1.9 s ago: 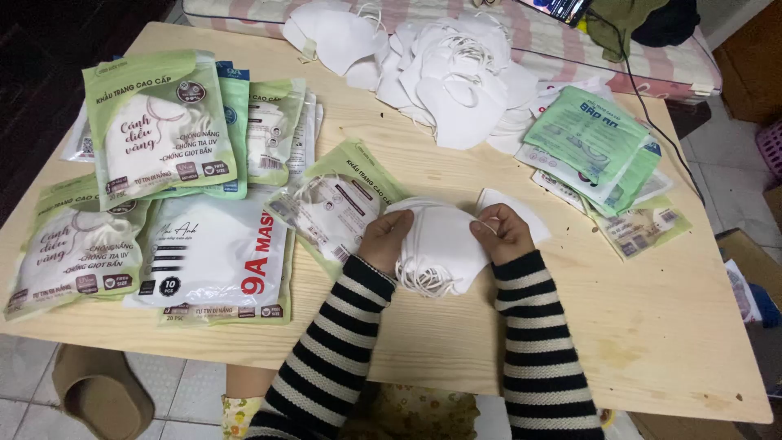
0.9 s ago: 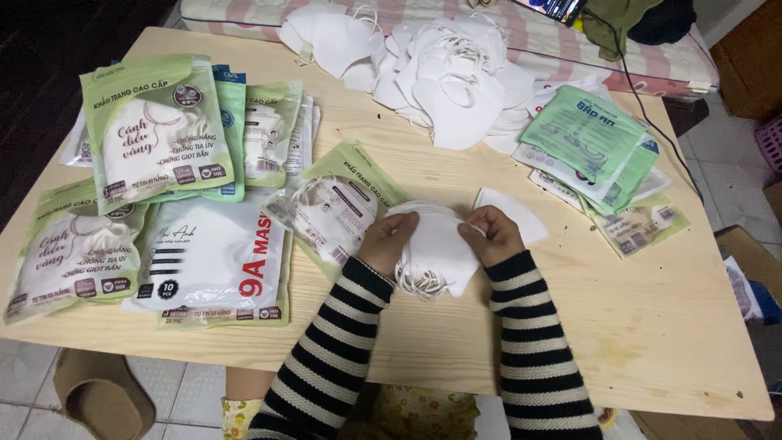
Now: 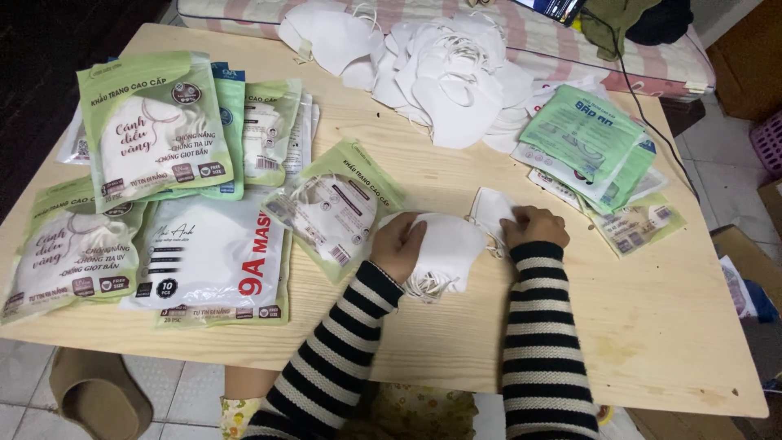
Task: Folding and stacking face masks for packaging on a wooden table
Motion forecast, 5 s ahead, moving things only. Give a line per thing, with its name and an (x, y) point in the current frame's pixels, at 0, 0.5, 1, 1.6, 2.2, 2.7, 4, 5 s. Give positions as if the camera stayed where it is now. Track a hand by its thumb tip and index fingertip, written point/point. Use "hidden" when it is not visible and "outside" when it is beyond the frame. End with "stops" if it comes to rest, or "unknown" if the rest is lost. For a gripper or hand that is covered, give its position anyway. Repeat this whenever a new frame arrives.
stack of folded white masks: (440, 252) (435, 250) (428, 250) (436, 249) (434, 249) (422, 246) stops
white face mask: (494, 214) (512, 210) (432, 235) hidden hidden hidden hidden hidden
white face mask: hidden hidden (497, 211) (497, 211) (488, 204) (423, 229) hidden hidden
left hand: (425, 222)/(428, 217) (414, 218)/(418, 212) (403, 214)/(412, 212) (412, 221)/(415, 212) (411, 219)/(413, 211) (397, 201)/(404, 206) (401, 213)/(400, 205) (401, 215)/(405, 208)
right hand: (504, 223)/(518, 216) (528, 204)/(532, 202) (448, 236)/(446, 232) (499, 221)/(504, 211) (502, 207)/(507, 203) (432, 249)/(432, 242) (520, 218)/(522, 202) (516, 207)/(525, 201)

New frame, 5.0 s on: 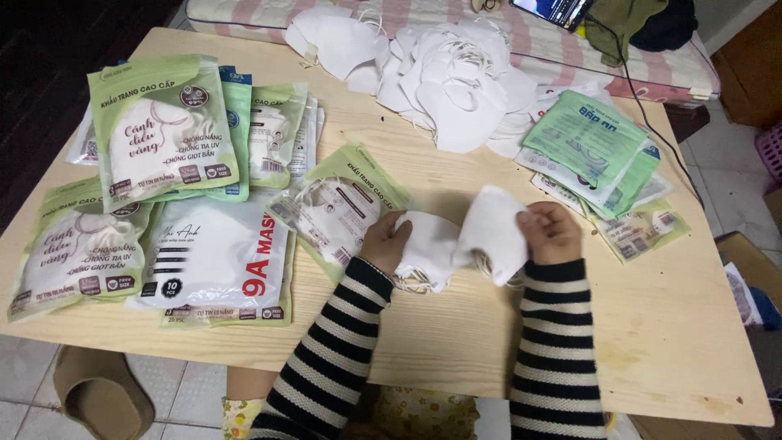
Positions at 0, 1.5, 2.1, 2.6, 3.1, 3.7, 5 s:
white face mask: hidden (505, 233) (479, 238) (442, 248) hidden hidden hidden
right hand: (521, 213)/(530, 207) (510, 232)/(537, 213) (503, 217)/(506, 211) (464, 224)/(467, 218) (508, 231)/(539, 209) (542, 209)/(554, 202) (484, 223)/(491, 219)

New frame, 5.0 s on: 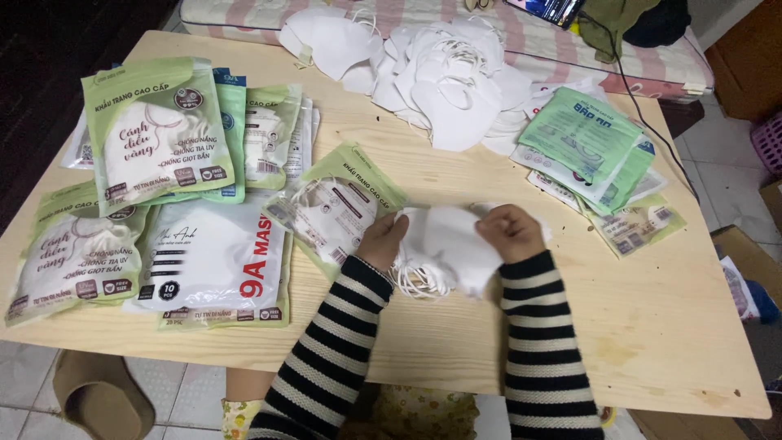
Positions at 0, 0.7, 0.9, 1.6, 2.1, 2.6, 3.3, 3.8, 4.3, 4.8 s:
stack of folded white masks: (422, 253) (440, 258) (440, 258) (430, 265) (436, 255) (442, 256) (431, 249) (434, 256) (437, 247) (437, 254)
white face mask: hidden hidden hidden hidden hidden (495, 226) (482, 236) (436, 243) hidden hidden
left hand: (408, 216)/(413, 214) (417, 231)/(431, 223) (421, 234)/(430, 221) (422, 219)/(428, 221) (419, 227)/(420, 219) (423, 231)/(428, 221) (407, 215)/(414, 209) (410, 214)/(422, 207) (407, 211)/(416, 202) (409, 220)/(418, 220)
right hand: (480, 222)/(487, 217) (505, 226)/(531, 205) (503, 227)/(533, 204) (474, 229)/(476, 220) (508, 220)/(527, 204) (510, 225)/(518, 220) (501, 225)/(504, 212) (461, 228)/(462, 228) (499, 222)/(502, 213) (501, 238)/(509, 228)

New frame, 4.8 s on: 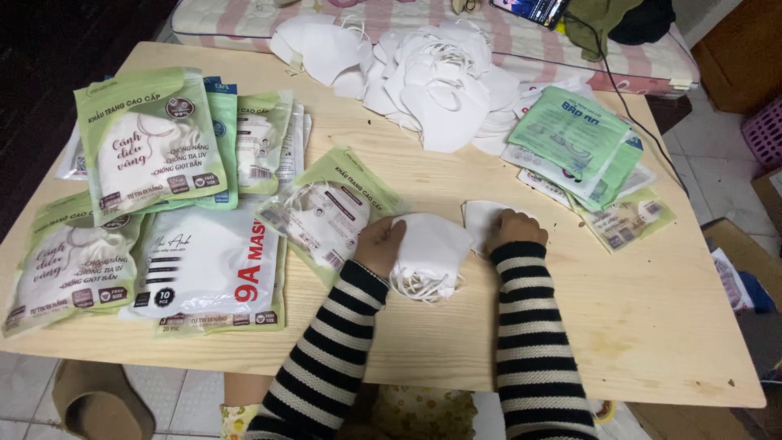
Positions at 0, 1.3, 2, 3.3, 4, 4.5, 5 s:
stack of folded white masks: (431, 253) (428, 253) (433, 252) (389, 222) (415, 237) (433, 245) (427, 245)
bundle of folded white masks: hidden hidden hidden (422, 269) (478, 254) (486, 256) (504, 231)
left hand: (402, 220)/(411, 219) (406, 223)/(412, 221) (404, 227)/(401, 196) (359, 200)/(372, 192) (391, 206)/(400, 199) (412, 210)/(421, 205) (405, 210)/(414, 207)
right hand: (494, 235)/(502, 226) (460, 225)/(459, 225) (502, 223)/(503, 215) (403, 271)/(423, 213) (482, 251)/(520, 208) (481, 248)/(514, 214) (485, 229)/(512, 196)

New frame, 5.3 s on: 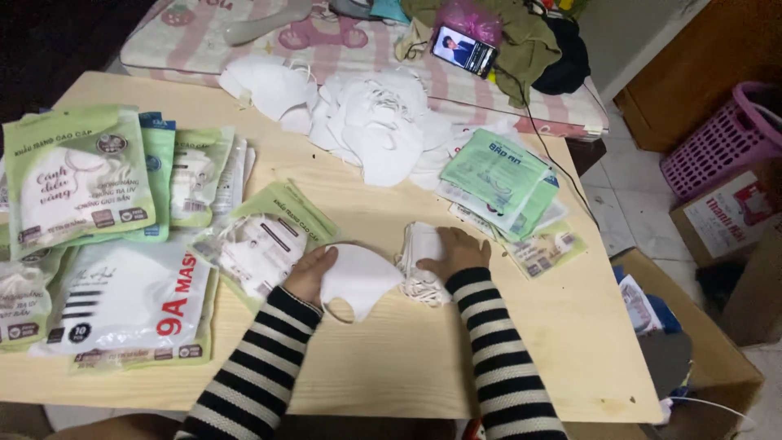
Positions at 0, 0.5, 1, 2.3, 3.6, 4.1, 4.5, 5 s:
stack of folded white masks: (359, 279) (352, 284) (319, 280) (327, 322) (337, 311) (342, 318) stops
bundle of folded white masks: (424, 259) (438, 271) (371, 229) stops
white face mask: hidden hidden (400, 288) (351, 305) hidden hidden hidden hidden
white face mask: hidden hidden hidden hidden (422, 270) (352, 315) hidden hidden
left hand: (338, 248)/(346, 244) (333, 259)/(340, 256) (307, 260)/(320, 253) (324, 285)/(334, 290) (325, 280)/(330, 286) (329, 278)/(338, 286) (329, 284)/(338, 289) (327, 284)/(337, 287)
right hand: (418, 262)/(439, 229) (425, 263)/(441, 229) (412, 275)/(417, 257) (372, 289)/(379, 280) (424, 273)/(437, 265) (362, 307)/(372, 301) (379, 281)/(385, 269) (438, 270)/(459, 248)

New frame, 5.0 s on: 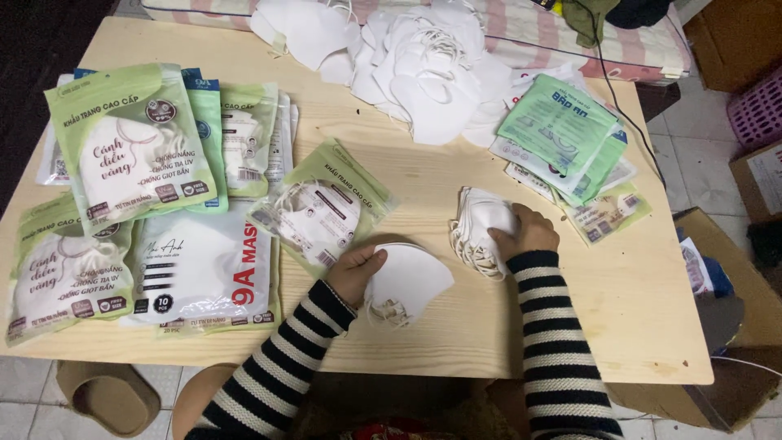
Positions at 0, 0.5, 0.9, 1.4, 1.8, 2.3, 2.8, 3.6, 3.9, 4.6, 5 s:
white face mask: (491, 220) (431, 270) (410, 274) hidden hidden hidden hidden hidden hidden hidden hidden
white face mask: hidden hidden hidden hidden (489, 219) (439, 260) (412, 268) hidden hidden hidden hidden
white face mask: hidden hidden hidden hidden hidden hidden hidden (488, 219) (477, 231) (413, 267) hidden
right hand: (493, 232)/(515, 208) (428, 265)/(435, 249) (406, 272)/(416, 261) (501, 225)/(531, 198) (495, 224)/(516, 206) (455, 239)/(462, 235) (437, 242)/(441, 237) (506, 226)/(518, 218) (505, 215)/(511, 215) (430, 248)/(436, 248) (499, 230)/(522, 206)

